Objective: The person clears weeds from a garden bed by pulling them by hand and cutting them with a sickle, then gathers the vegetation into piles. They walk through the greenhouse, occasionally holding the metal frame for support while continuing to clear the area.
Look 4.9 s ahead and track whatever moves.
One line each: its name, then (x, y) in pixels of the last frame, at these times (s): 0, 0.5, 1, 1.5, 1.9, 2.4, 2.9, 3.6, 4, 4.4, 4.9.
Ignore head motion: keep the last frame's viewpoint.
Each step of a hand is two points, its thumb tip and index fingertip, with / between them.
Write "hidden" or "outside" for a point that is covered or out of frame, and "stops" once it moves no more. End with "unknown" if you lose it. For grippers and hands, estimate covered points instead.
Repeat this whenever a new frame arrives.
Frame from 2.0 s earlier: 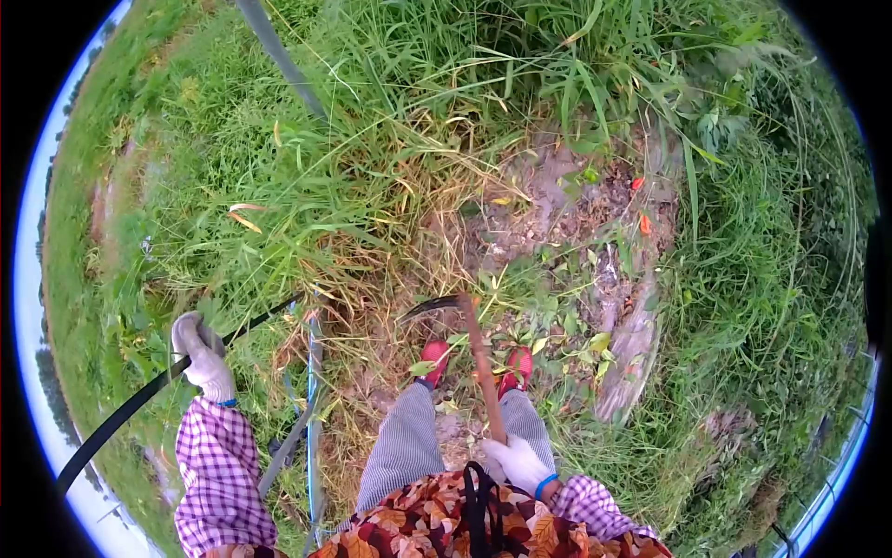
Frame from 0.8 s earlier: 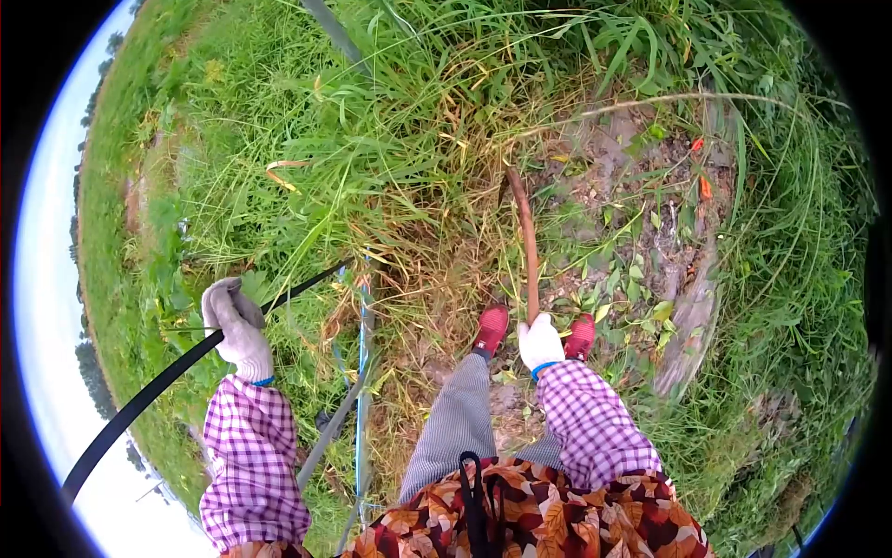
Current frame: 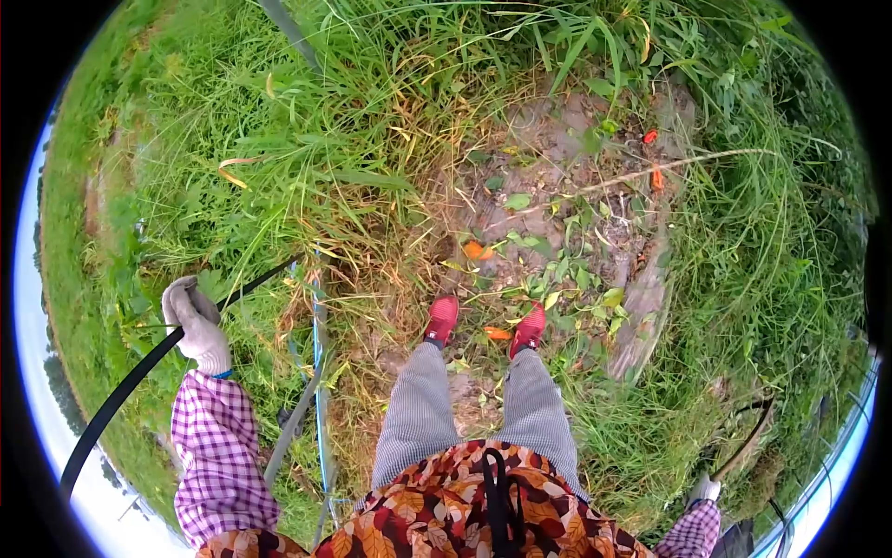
wooden-handled sickle: (746, 444) (663, 219) (669, 226) (726, 468) (780, 271) (573, 32) (602, 204) (580, 137) (635, 234) (648, 175) (666, 357)
bunch of long green grass: hidden hidden hidden hidden hidden outside (537, 10) (477, 71) (447, 139) (450, 123) (388, 167)
left hand: (175, 287)/(189, 280) (168, 292)/(181, 286) (169, 301)/(182, 296) (194, 288)/(199, 283) (208, 285)/(200, 280) (540, 319)/(487, 237) (503, 99)/(507, 113) (513, 145)/(512, 142) (503, 121)/(512, 132) (520, 104)/(532, 121) (300, 113)/(316, 115)
right hand: (705, 469)/(705, 473) (650, 302)/(659, 307) (653, 279)/(659, 279) (676, 449)/(676, 441) (722, 257)/(723, 262) (590, 172)/(608, 173) (617, 338)/(634, 332) (611, 258)/(624, 255) (646, 375)/(657, 372) (648, 283)/(650, 290) (661, 517)/(670, 500)

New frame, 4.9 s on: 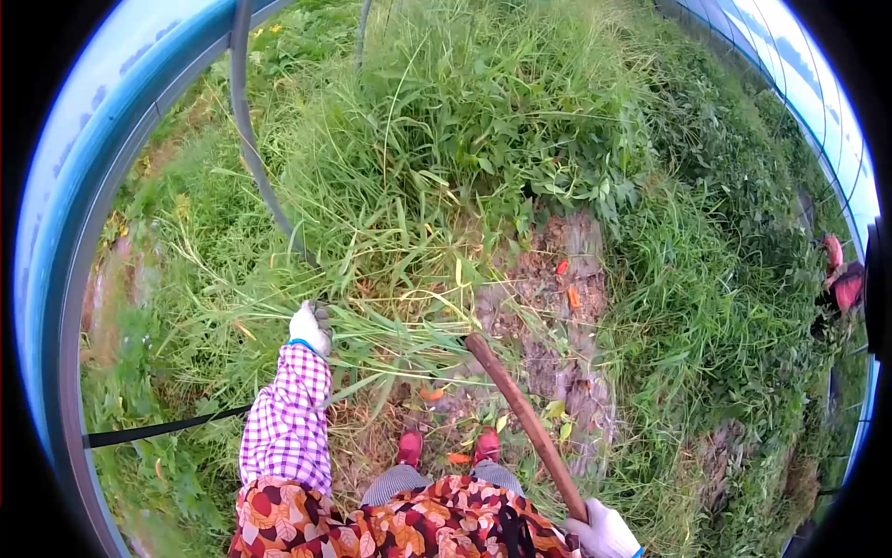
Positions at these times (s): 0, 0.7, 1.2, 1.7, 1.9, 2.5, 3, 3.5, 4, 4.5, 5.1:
wooden-handled sickle: (527, 416) (553, 410) (480, 390) (582, 437) (566, 438) (557, 414) outside (612, 511) (604, 489) (611, 330) (465, 392)
bunch of long green grass: (355, 335) (331, 351) (265, 375) (350, 360) (350, 345) (271, 345) (360, 391) (332, 243) hidden hidden hidden
left hand: (303, 299)/(313, 302) (266, 324)/(278, 329) (194, 345)/(207, 352) (273, 314)/(287, 316) (281, 302)/(296, 307) (202, 329)/(219, 334) (312, 352)/(319, 360) (400, 275)/(387, 290) (615, 459)/(626, 435) (356, 358)/(342, 344) (477, 311)/(447, 287)
right hand: (566, 519)/(578, 511) (576, 489)/(593, 486) (527, 459)/(542, 452) (600, 509)/(617, 507) (585, 516)/(602, 514) (596, 489)/(609, 486) outside (584, 527)/(578, 535) (569, 519)/(567, 527) (589, 367)/(588, 376) (460, 442)/(465, 441)

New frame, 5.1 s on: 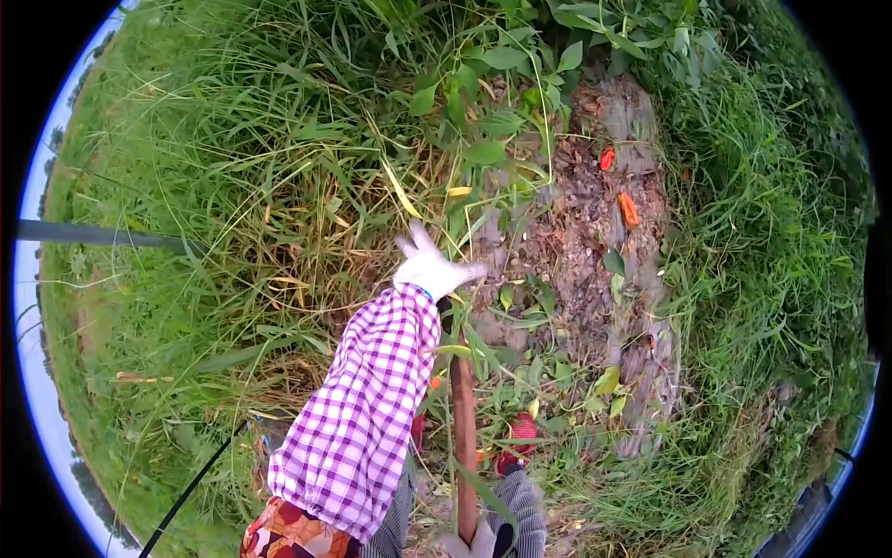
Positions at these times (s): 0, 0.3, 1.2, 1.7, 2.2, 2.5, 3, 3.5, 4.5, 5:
wooden-handled sickle: (464, 425) (432, 417) (451, 144) (370, 111) (414, 200) (371, 134) (288, 227) (339, 249) (386, 202) (359, 178)
clump of green and dry weeds: (369, 223) (355, 225) (238, 198) (245, 209) (263, 238) (251, 235) (232, 199) (273, 165) (283, 219) (280, 222)
left hand: (473, 268)/(411, 225) (354, 275)/(342, 264) (160, 288)/(155, 270) (162, 294)/(148, 292) (158, 319)/(153, 307) (169, 332)/(166, 315) (191, 285)/(201, 254) (265, 170)/(284, 145) (219, 254)/(227, 228) (221, 256)/(228, 219)
right hand: (455, 530)/(466, 513) outside/(465, 553) (442, 215)/(450, 225) (363, 151)/(373, 162) (406, 276)/(421, 284) (362, 185)/(369, 199) (286, 334)/(314, 332) (339, 382)/(354, 387) (385, 287)/(401, 299) (375, 240)/(387, 247)

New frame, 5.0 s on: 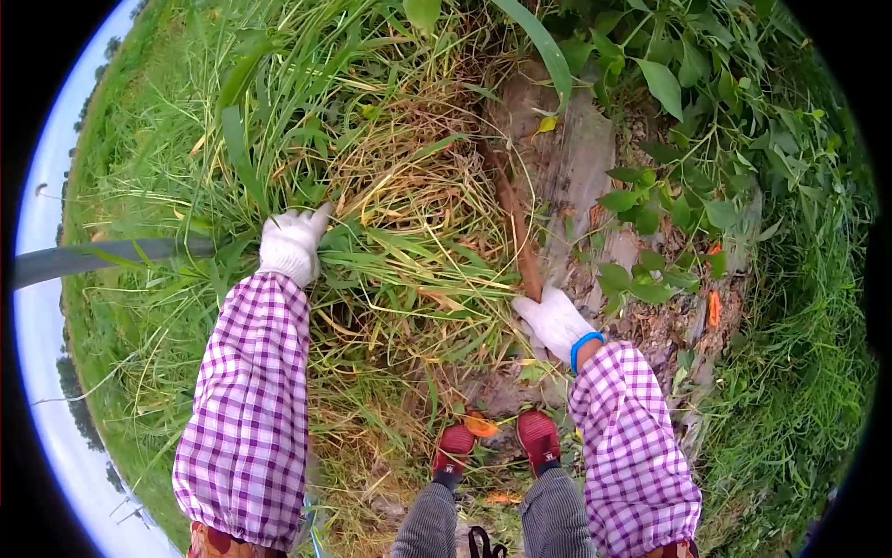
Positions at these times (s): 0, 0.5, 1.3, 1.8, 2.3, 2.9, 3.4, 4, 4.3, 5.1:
wooden-handled sickle: (513, 220) (573, 298) (490, 244) (600, 177) (501, 391) (490, 402) (560, 123) (562, 347) (482, 78) (554, 240)
clump of green and dry weeds: (397, 237) (385, 293) (390, 315) (382, 336) (376, 359) (458, 388) (403, 362) (394, 357) (389, 340) (385, 364)
left hand: (304, 253)/(321, 205) (280, 355)/(289, 329) (275, 381)/(283, 336) (287, 441)/(273, 390) (271, 440)/(276, 395) (511, 234)/(505, 178) (361, 347)/(315, 319) (294, 375)/(290, 320) (292, 368)/(297, 317) (295, 361)/(290, 326)
right hand: (516, 303)/(524, 311) (547, 438)/(554, 439) (497, 309)/(513, 309) (553, 300)/(561, 309) (470, 536)/(475, 526) (462, 552)/(477, 542) (522, 274)/(529, 283) (563, 476)/(569, 476) (456, 196)/(474, 209) (535, 395)/(550, 398)

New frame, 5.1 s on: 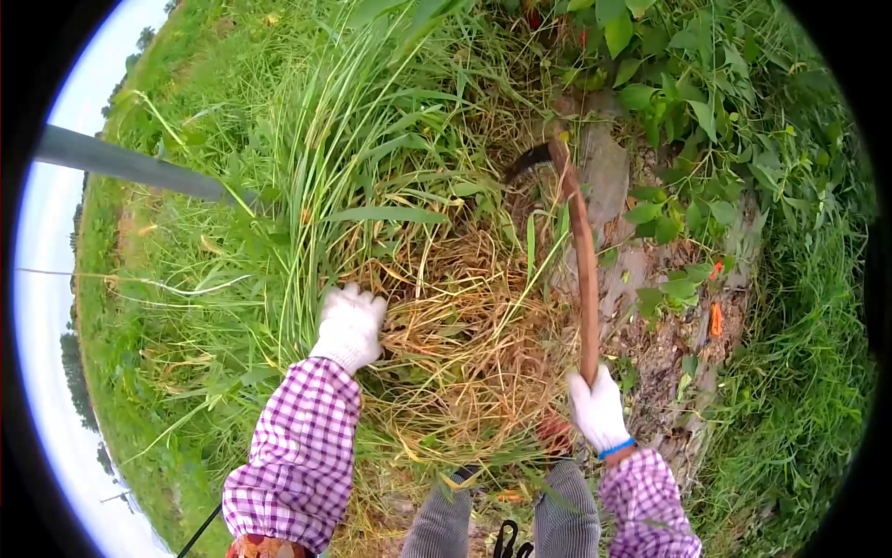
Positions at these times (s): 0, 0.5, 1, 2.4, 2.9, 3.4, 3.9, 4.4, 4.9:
wooden-handled sickle: (585, 254) (447, 362) (521, 242) (461, 426) (566, 256) (482, 349) (457, 256) (459, 424) (561, 259)
clump of green and dry weeds: (446, 349) (417, 366) (407, 356) (422, 397) (402, 362) (375, 380) (374, 373) (413, 406) (450, 389)
left hand: (368, 344)/(363, 314) (335, 398)/(320, 373) (304, 378)/(298, 353) (517, 316)/(531, 286) (307, 334)/(288, 346) (256, 369)/(253, 365) (253, 379)/(262, 370) (475, 328)/(481, 287) (442, 344)/(397, 349)
right hand: (569, 373)/(578, 379) (471, 459)/(495, 457) (527, 321)/(533, 336) (465, 521)/(489, 520) (537, 378)/(546, 386) (483, 446)/(503, 453) (449, 322)/(457, 333) (464, 509)/(483, 511) (539, 367)/(546, 376)

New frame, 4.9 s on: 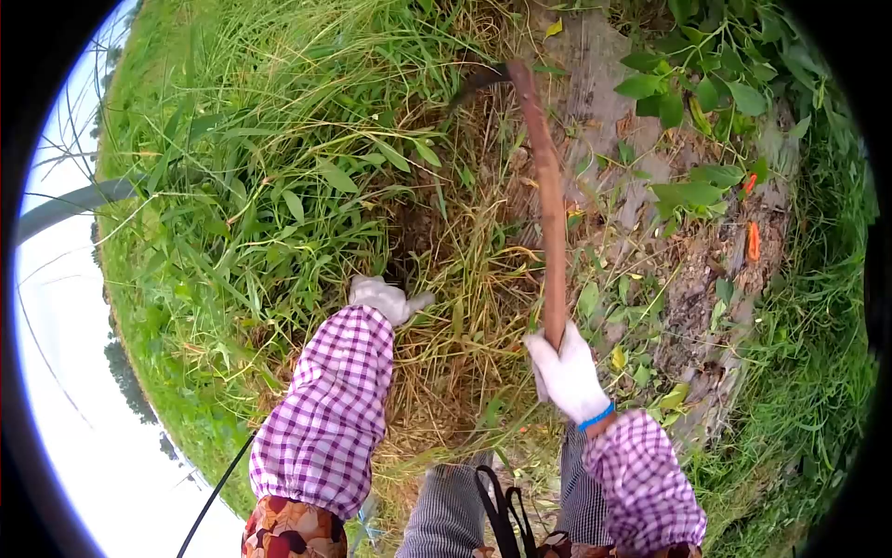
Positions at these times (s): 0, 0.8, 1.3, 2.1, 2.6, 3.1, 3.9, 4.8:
wooden-handled sickle: (551, 193) (537, 177) (549, 375) (524, 258) (486, 378) (461, 393) (449, 371) (464, 323)
clump of green and dry weeds: (446, 349) (427, 365) (406, 380) (400, 369) (385, 377) (387, 376) (378, 371) (378, 378)
left hand: (429, 302)/(386, 311) (338, 344)/(335, 323) (320, 317)/(304, 302) (304, 331)/(309, 309) (299, 358)/(308, 337) (300, 359)/(308, 342) (299, 369)/(305, 352) (337, 404)/(332, 389)
right hand: (528, 338)/(542, 344) (521, 305)/(529, 307) (560, 494)/(576, 492) (510, 379)/(521, 381) (497, 464)/(511, 467) (483, 456)/(503, 457) (458, 460)/(485, 456) (467, 439)/(482, 442)

